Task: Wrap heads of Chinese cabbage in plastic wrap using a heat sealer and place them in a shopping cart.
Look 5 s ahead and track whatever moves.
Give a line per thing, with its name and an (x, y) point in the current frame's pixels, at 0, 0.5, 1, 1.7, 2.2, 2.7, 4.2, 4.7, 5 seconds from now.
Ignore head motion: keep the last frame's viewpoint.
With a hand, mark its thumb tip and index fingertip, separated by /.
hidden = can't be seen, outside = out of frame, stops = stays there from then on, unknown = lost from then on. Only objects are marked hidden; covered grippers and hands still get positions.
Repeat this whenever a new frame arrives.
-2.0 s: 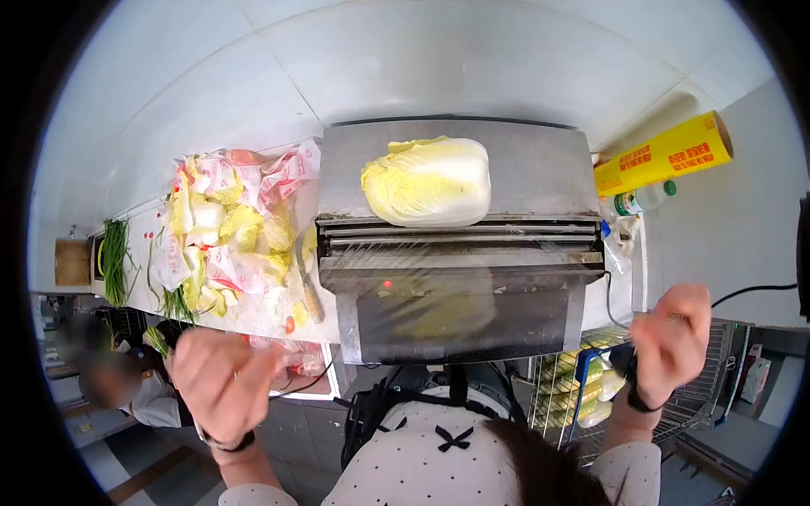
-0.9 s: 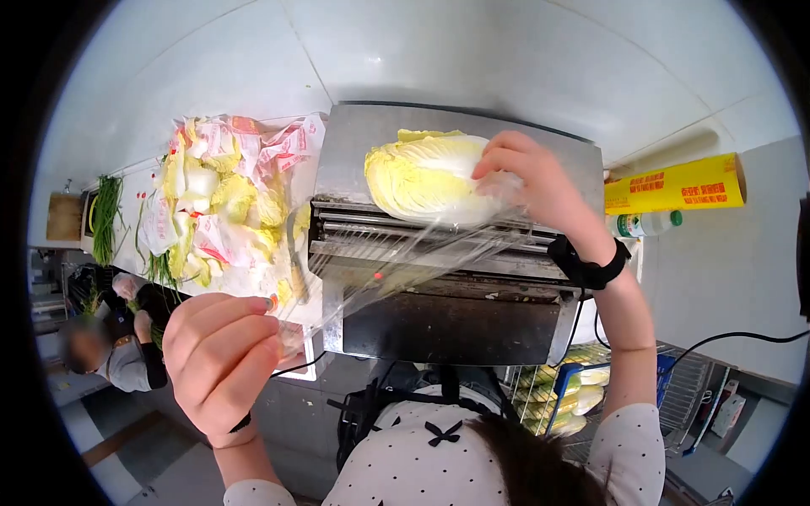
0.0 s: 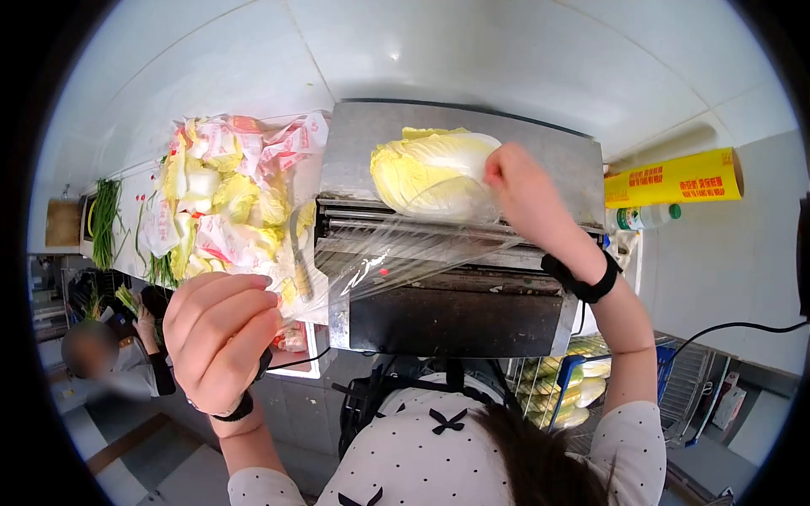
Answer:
sheet of clear plastic wrap: (399, 250) (418, 243) (427, 256) (438, 244) (431, 224) (414, 230) (442, 177) (446, 176) (446, 186)
left hand: (284, 334)/(268, 311) (275, 323)/(265, 311) (285, 325)/(280, 316) (271, 304)/(264, 300) (255, 228)/(249, 229) (259, 252)/(250, 250) (427, 168)/(421, 121) (415, 201)/(449, 128) (423, 194)/(446, 139)
right hand: (491, 176)/(493, 169) (632, 179)/(630, 165) (448, 149)/(425, 220) (566, 162)/(551, 152) (533, 198)/(528, 189) (483, 211)/(486, 206) (484, 151)/(478, 122) (484, 206)/(483, 126) (481, 193)/(483, 132)

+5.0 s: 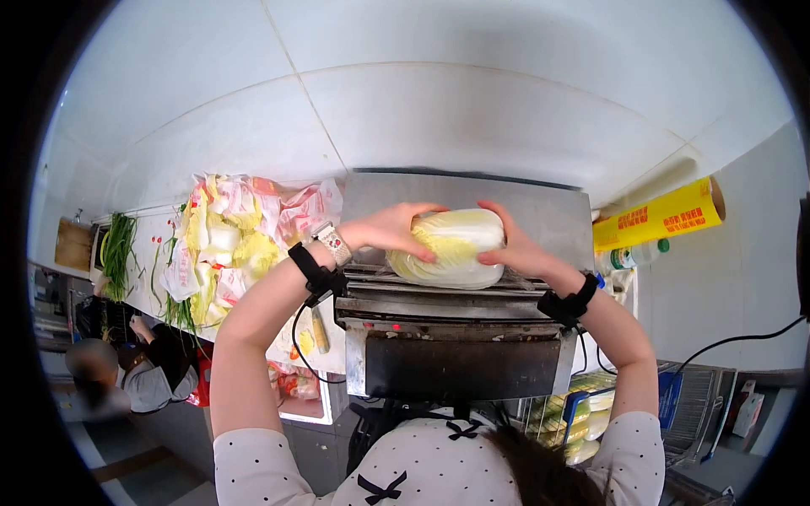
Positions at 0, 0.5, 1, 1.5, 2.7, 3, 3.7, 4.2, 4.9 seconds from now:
trimmed Chinese cabbage: (448, 248) (450, 326) (444, 386) (424, 439) (463, 464) (495, 461) (501, 468) (495, 470) (495, 456)
sheet of clear plastic wrap: (448, 253) (450, 325) (446, 378) (425, 437) (457, 454) (484, 468) (493, 481) (490, 477) (495, 457)
left hand: (429, 262)/(447, 210) (437, 294)/(445, 306) (436, 356)/(442, 368) (424, 415)/(425, 430) (364, 454)/(368, 436) (441, 491)/(448, 470) outside/(440, 502) (449, 505)/(434, 494) (517, 421)/(498, 425)
right hand: (477, 258)/(478, 202) (506, 338)/(505, 281) (473, 407)/(493, 356) (476, 448)/(465, 427) (480, 461)/(457, 433) (513, 449)/(488, 430) (525, 481)/(495, 436) (526, 482)/(495, 436) (527, 468)/(495, 422)

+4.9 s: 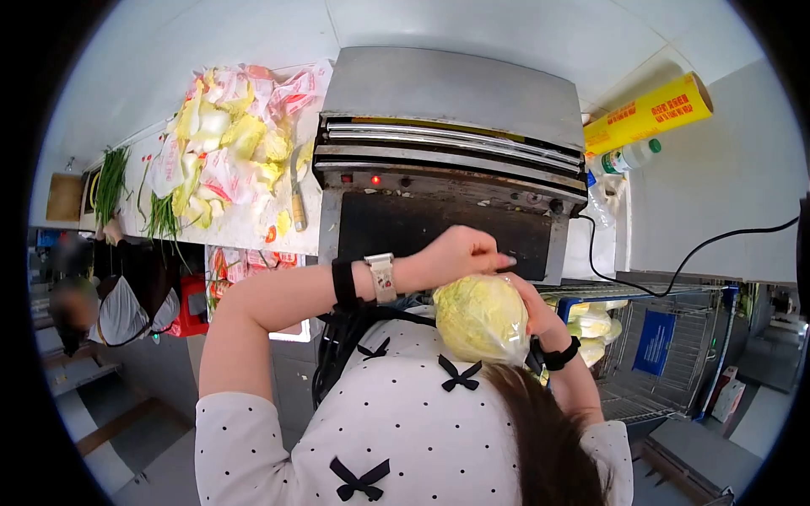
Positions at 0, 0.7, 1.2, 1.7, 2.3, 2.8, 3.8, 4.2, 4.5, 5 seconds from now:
trimmed Chinese cabbage: (482, 319) (459, 322) (455, 322) (430, 309) (426, 313) (422, 315) (424, 313) (421, 314) (420, 316) (428, 318)
sheet of clear plastic wrap: (482, 319) (459, 322) (463, 321) (434, 307) (441, 319) (436, 321) (444, 315) (444, 319) (440, 322) (447, 322)
left hand: (508, 263)/(485, 272) (492, 277)/(479, 283) (435, 301)/(451, 288) (451, 239)/(472, 280) (454, 248)/(471, 289) (448, 251)/(466, 291) (449, 270)/(462, 284) (449, 271)/(462, 288) (450, 267)/(464, 287) (458, 281)/(472, 289)
right hand: (523, 333)/(481, 279) (466, 311)/(468, 258) (529, 337)/(514, 275) (513, 349)/(526, 328) (488, 341)/(502, 337) (500, 333)/(516, 325) (524, 274)/(520, 297) (531, 301)/(517, 308) (486, 360)/(510, 326) (495, 328)/(510, 290)

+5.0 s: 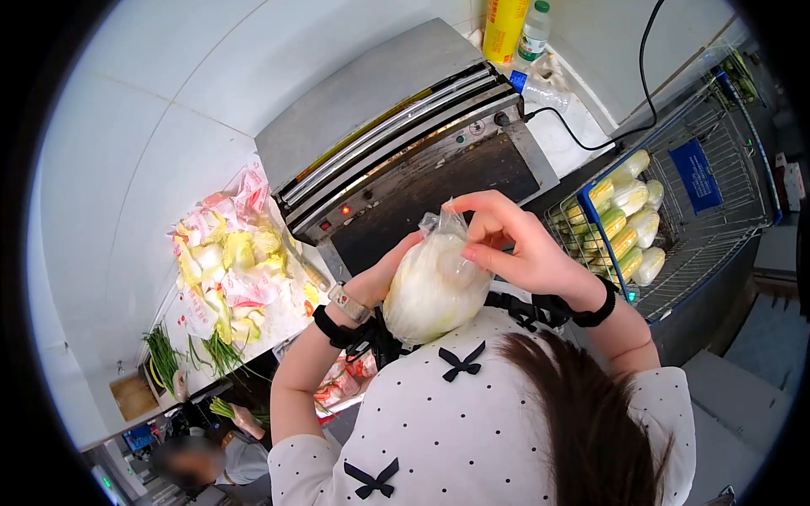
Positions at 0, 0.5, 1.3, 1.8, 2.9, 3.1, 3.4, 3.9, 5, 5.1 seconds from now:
trimmed Chinese cabbage: (437, 287) (441, 297) (450, 308) (446, 302) (506, 286) (522, 287) (562, 262) (582, 267) (668, 172) (664, 171)
sheet of clear plastic wrap: (440, 278) (442, 292) (450, 304) (446, 302) (506, 286) (522, 287) (562, 262) (582, 267) (668, 172) (664, 171)
left hand: (438, 239)/(460, 238) (436, 252)/(456, 257) (425, 255)/(467, 260) (428, 250)/(451, 256) (502, 228)/(516, 244) (517, 222)/(529, 242) (542, 212)/(554, 248) (564, 210)/(571, 232) (623, 169)/(614, 169) (609, 170)/(598, 171)
right hand: (468, 255)/(453, 213) (476, 266)/(471, 254) (411, 237)/(412, 237) (413, 247)/(414, 241) (529, 225)/(512, 239) (549, 236)/(535, 247) (584, 239)/(565, 236) (635, 244)/(589, 254) (678, 171)/(674, 179) (673, 169)/(672, 179)

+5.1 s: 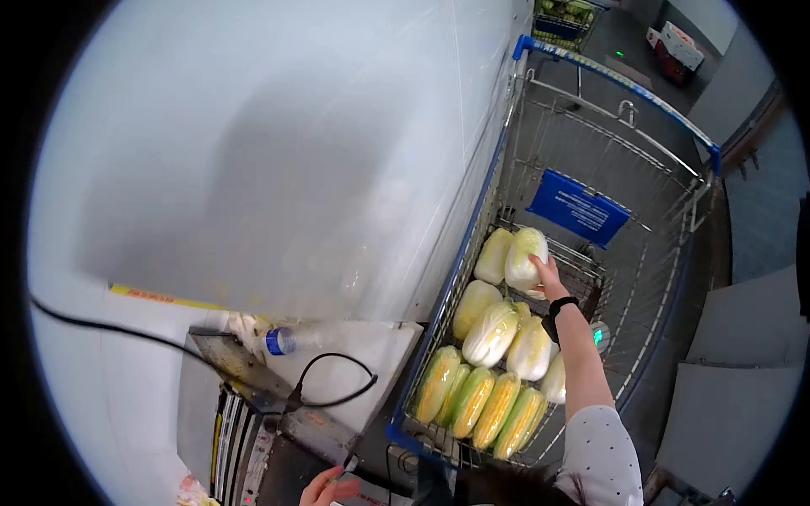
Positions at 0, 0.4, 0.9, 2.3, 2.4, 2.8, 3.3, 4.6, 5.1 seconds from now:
trimmed Chinese cabbage: (525, 258) (521, 256) (488, 297) hidden hidden hidden hidden hidden hidden
sheet of clear plastic wrap: (525, 258) (521, 256) (488, 297) hidden hidden hidden hidden hidden hidden
left hand: (335, 484)/(341, 471) (347, 462)/(352, 453) outside outside outside outside outside unknown
right hand: (531, 254)/(544, 252) (528, 260)/(539, 264) (533, 331)/(524, 323) outside outside outside outside outside outside

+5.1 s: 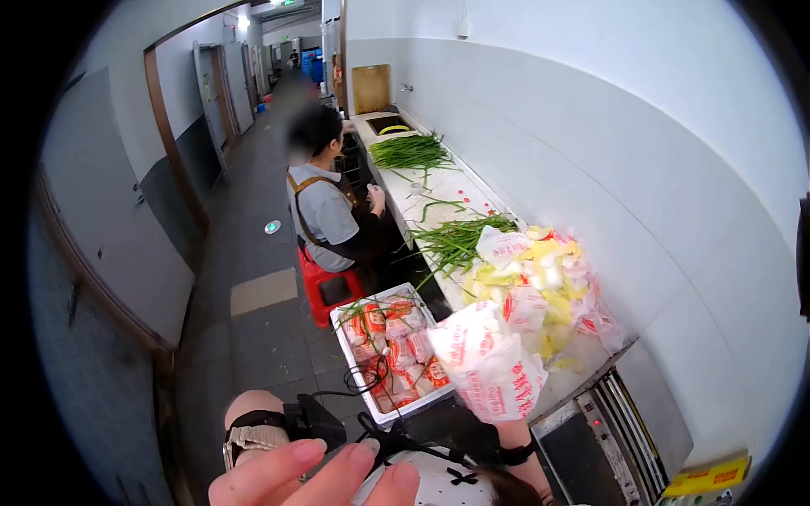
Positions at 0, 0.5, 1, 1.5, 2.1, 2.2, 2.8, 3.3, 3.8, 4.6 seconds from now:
cabbage in red and white paper: (489, 362) (476, 352) (425, 317) (413, 326) (425, 334) (422, 334) (459, 346) (460, 345) (444, 342) (400, 334)
left hand: outside (410, 347)/(401, 293) (384, 334)/(413, 322) (408, 358)/(393, 318) (426, 365)/(402, 325) (424, 367)/(401, 325) (430, 375)/(430, 336) (424, 370)/(429, 334) (419, 374)/(420, 328) (348, 343)/(381, 327)
right hand: (532, 362)/(493, 346) (534, 365)/(491, 336) (461, 394)/(482, 319) (427, 391)/(461, 325) (464, 366)/(471, 343) (463, 365)/(472, 355) (527, 357)/(531, 357) (522, 366)/(527, 331) (492, 352)/(484, 335) (473, 337)/(447, 323)

